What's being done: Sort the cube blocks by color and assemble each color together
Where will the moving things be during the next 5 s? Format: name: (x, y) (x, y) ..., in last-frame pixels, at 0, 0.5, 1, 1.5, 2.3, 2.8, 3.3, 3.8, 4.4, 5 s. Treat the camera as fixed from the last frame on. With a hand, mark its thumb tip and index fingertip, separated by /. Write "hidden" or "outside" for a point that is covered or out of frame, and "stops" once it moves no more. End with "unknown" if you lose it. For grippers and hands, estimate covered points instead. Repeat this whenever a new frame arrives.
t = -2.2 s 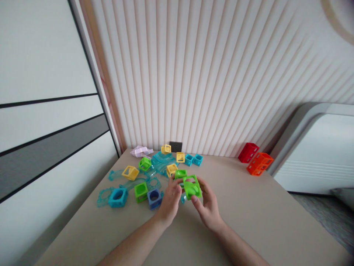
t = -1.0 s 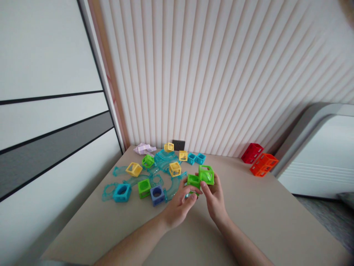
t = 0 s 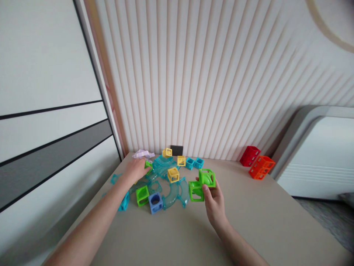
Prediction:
pair of joined green cube blocks: (202, 185) (201, 185) (200, 186) (199, 186) (197, 188) (200, 188) (196, 194) (193, 198) stops
green cube block: (148, 166) (149, 164) (150, 161) (151, 158) (153, 155) (187, 182) (183, 189) (180, 195) stops
left hand: (151, 166)/(150, 163) (152, 167)/(150, 162) (153, 165)/(151, 157) (151, 161)/(153, 153) (148, 160)/(159, 154) (185, 187)/(187, 168) (182, 186)/(185, 179) (182, 189)/(183, 181) (184, 195)/(184, 184) (183, 195)/(183, 184)
right hand: (204, 184)/(205, 174) (203, 184)/(205, 174) (202, 185)/(204, 173) (200, 186)/(203, 174) (199, 187)/(202, 174) (201, 185)/(202, 174) (196, 190)/(195, 177) (192, 199)/(193, 178) (192, 201)/(194, 177) (190, 202)/(197, 176)

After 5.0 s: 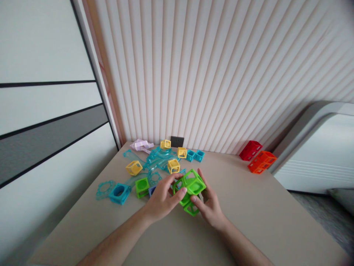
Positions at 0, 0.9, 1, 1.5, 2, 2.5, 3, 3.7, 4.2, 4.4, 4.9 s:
pair of joined green cube blocks: (193, 191) (190, 190) (188, 187) (187, 184) (188, 185) (187, 186) (188, 187) (192, 187) (165, 163) (154, 154) (144, 151)
green cube block: (181, 191) (182, 193) (180, 191) (181, 190) (181, 191) (180, 192) (181, 193) (180, 191) (152, 167) (140, 157) (129, 155)
left hand: (185, 188)/(185, 177) (181, 178)/(185, 179) (178, 176)/(183, 174) (177, 178)/(183, 169) (181, 180)/(183, 176) (177, 179)/(182, 178) (181, 182)/(184, 177) (185, 191)/(181, 169) unknown
right hand: (192, 195)/(199, 169) (205, 184)/(198, 170) (199, 188)/(198, 170) (191, 188)/(193, 171) (187, 195)/(193, 172) (187, 195)/(192, 171) (187, 196)/(192, 172) (191, 195)/(188, 182) (185, 187)/(181, 175) (160, 191)/(158, 176) (142, 192)/(141, 181)

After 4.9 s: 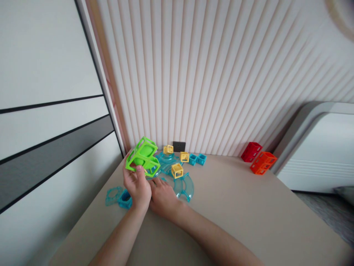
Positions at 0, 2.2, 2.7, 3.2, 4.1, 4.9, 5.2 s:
pair of joined green cube blocks: (149, 157) (158, 160) (177, 172) (180, 174) (186, 183) (180, 176) (182, 179)
green cube block: (135, 160) (148, 163) (167, 170) (170, 172) (176, 177) (173, 170) (174, 177)
green cube block: hidden (175, 169) (201, 172) (196, 179) (195, 190) (188, 182) (188, 189)
left hand: (139, 164)/(132, 154) (148, 164)/(152, 165) (166, 170)/(168, 170) (171, 172)/(172, 170) (176, 176)/(179, 172) (174, 172)/(168, 163) (185, 185)/(174, 168)
right hand: (148, 196)/(147, 186) (171, 170)/(178, 162) (206, 170)/(199, 167) (199, 179)/(196, 172) (195, 188)/(188, 182) (195, 179)/(188, 170) (188, 186)/(185, 174)

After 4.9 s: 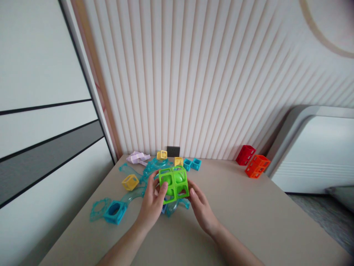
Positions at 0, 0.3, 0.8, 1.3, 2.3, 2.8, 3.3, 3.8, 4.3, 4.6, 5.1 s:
pair of joined green cube blocks: (174, 184) (176, 188) (178, 192) (182, 196) (183, 196) (186, 192) (182, 193) (182, 193) (184, 194) (185, 195) (179, 190)
green cube block: (166, 178) (168, 186) (168, 190) (170, 197) (172, 198) (177, 188) (173, 185) (174, 185) (176, 187) (176, 187) (171, 182)
green cube block: (182, 191) (183, 198) (185, 205) hidden hidden (193, 200) (189, 203) (188, 203) (192, 206) (192, 206) (187, 198)
left hand: (166, 181)/(161, 171) (179, 194)/(167, 176) (179, 199)/(168, 177) (179, 206)/(170, 185) (181, 206)/(172, 186) (179, 197)/(168, 172) (172, 189)/(170, 176) (174, 190)/(171, 174) (176, 193)/(173, 175) (178, 193)/(178, 182) (172, 186)/(171, 179)
right hand: (189, 188)/(182, 177) (182, 196)/(179, 181) (185, 198)/(183, 185) (187, 205)/(187, 185) (189, 204)/(187, 185) (195, 192)/(189, 181) (191, 193)/(184, 186) (190, 193)/(183, 188) (194, 196)/(188, 188) (194, 195)/(187, 189) (191, 192)/(192, 180)

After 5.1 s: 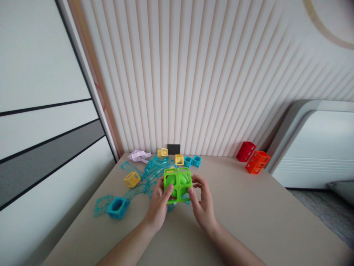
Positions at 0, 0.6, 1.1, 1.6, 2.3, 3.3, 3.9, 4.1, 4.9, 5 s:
pair of joined green cube blocks: (178, 185) (188, 178) (225, 158) (231, 153) stops
green cube block: (170, 178) (184, 181) (221, 157) (227, 153) stops
green cube block: (185, 193) (193, 182) (229, 159) (235, 154) stops
yellow cube block: (172, 172) (172, 172) (172, 172) (172, 172) (172, 172) (173, 173) (178, 171) (179, 171) (182, 169) (182, 169)
left hand: (172, 183)/(171, 176) (183, 198)/(179, 176) (191, 211)/(198, 208) (191, 217)/(198, 215) (194, 221)/(200, 221) (191, 202)/(195, 211) (192, 204)/(196, 211) (191, 203)/(194, 209) (180, 192)/(176, 185) (180, 192)/(175, 183)
right hand: (191, 188)/(192, 177) (182, 190)/(199, 168) (217, 162)/(235, 156) (223, 157)/(242, 157) (221, 156)/(241, 156) (172, 183)/(173, 174) (177, 181)/(178, 175) (177, 180)/(179, 176) (178, 177)/(179, 173) (178, 177)/(180, 173)

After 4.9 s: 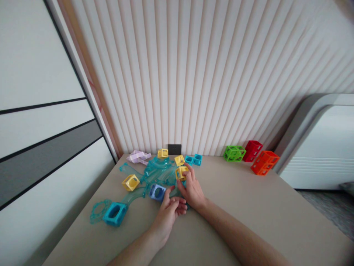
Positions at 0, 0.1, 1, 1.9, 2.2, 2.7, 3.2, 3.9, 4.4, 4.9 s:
yellow cube block: (183, 173) (183, 173) (180, 185) (180, 196) (179, 195) (178, 193) (179, 194) (182, 197) stops
yellow cube block: (180, 160) (180, 160) (180, 160) (179, 160) (179, 159) (183, 158) (189, 159) stops
left hand: (181, 197)/(177, 188) (181, 196)/(176, 186) (178, 193)/(180, 185) (183, 196)/(184, 193) (182, 194)/(184, 193) (181, 192)/(182, 190) (182, 193)/(183, 191) (186, 197)/(185, 195) stops
right hand: (179, 180)/(180, 175) (179, 180)/(181, 175) (179, 194)/(181, 185) (175, 163)/(179, 153) (179, 160)/(181, 157) (184, 158)/(186, 157) (184, 163)/(186, 160) (189, 162)/(190, 159) (188, 161)/(190, 159) (194, 158)/(192, 155)

